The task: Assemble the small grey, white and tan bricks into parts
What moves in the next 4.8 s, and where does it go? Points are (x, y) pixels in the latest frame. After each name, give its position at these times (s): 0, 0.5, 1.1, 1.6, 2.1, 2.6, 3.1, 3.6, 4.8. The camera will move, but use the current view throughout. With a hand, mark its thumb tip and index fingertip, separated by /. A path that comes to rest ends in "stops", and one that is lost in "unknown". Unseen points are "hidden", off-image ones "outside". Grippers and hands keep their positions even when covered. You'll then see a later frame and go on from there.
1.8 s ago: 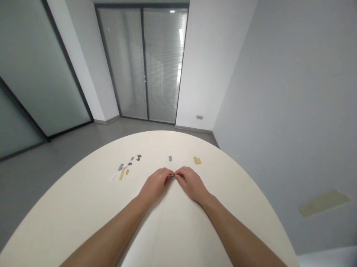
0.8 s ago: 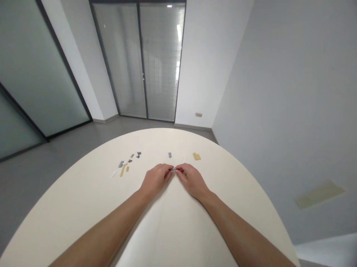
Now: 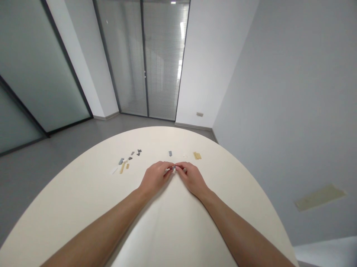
right hand: (177, 168)/(173, 167) (176, 169)/(173, 170) (176, 170)/(173, 171) (176, 172)/(172, 168) (176, 171)/(172, 169) (177, 169)/(173, 166) (177, 168)/(172, 163) (177, 169)/(173, 158) (179, 166)/(177, 159)

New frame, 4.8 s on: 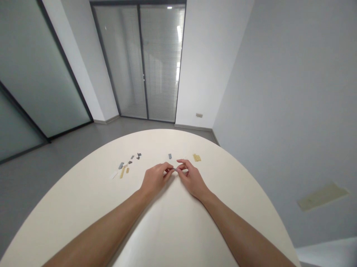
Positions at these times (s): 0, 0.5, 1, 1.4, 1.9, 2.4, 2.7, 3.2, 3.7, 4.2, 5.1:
small grey brick assembly: (175, 169) (175, 167) (175, 168) (176, 168) (174, 170) (174, 170) (174, 168) (175, 169) (163, 161) (162, 161) (170, 158)
left hand: (172, 171)/(173, 170) (173, 170)/(172, 171) (171, 172)/(174, 171) (171, 173)/(176, 170) (172, 171)/(172, 170) (173, 171)/(172, 171) (170, 170)/(174, 167) (171, 170)/(174, 170) (162, 163)/(162, 163) (160, 165)/(161, 161) (168, 167)/(171, 157)
right hand: (178, 170)/(176, 162) (179, 169)/(175, 167) (178, 169)/(174, 168) (178, 169)/(176, 165) (177, 172)/(174, 168) (176, 172)/(174, 170) (177, 171)/(174, 169) (177, 171)/(175, 169) (177, 172)/(176, 166) stops

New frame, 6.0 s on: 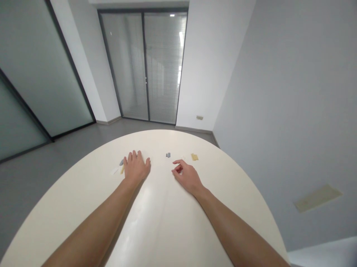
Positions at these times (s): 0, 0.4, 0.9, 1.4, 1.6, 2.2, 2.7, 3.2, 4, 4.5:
small white brick: hidden hidden hidden hidden hidden (171, 168) (170, 166) (174, 163) stops
left hand: (147, 159)/(139, 152) (148, 159)/(140, 151) (144, 160)/(141, 149) (147, 161)/(143, 152) (150, 162)/(148, 152) (167, 173)/(176, 159) (168, 170)/(175, 158) (171, 168)/(177, 160) (172, 165)/(174, 160) (171, 162)/(174, 161)
right hand: (174, 170)/(173, 164) (175, 171)/(173, 164) (175, 170)/(173, 164) (174, 170)/(172, 165) (175, 170)/(172, 165) (174, 170)/(172, 167) (173, 171)/(171, 166) (174, 166)/(173, 161) (176, 163)/(175, 158) (176, 163)/(178, 157)

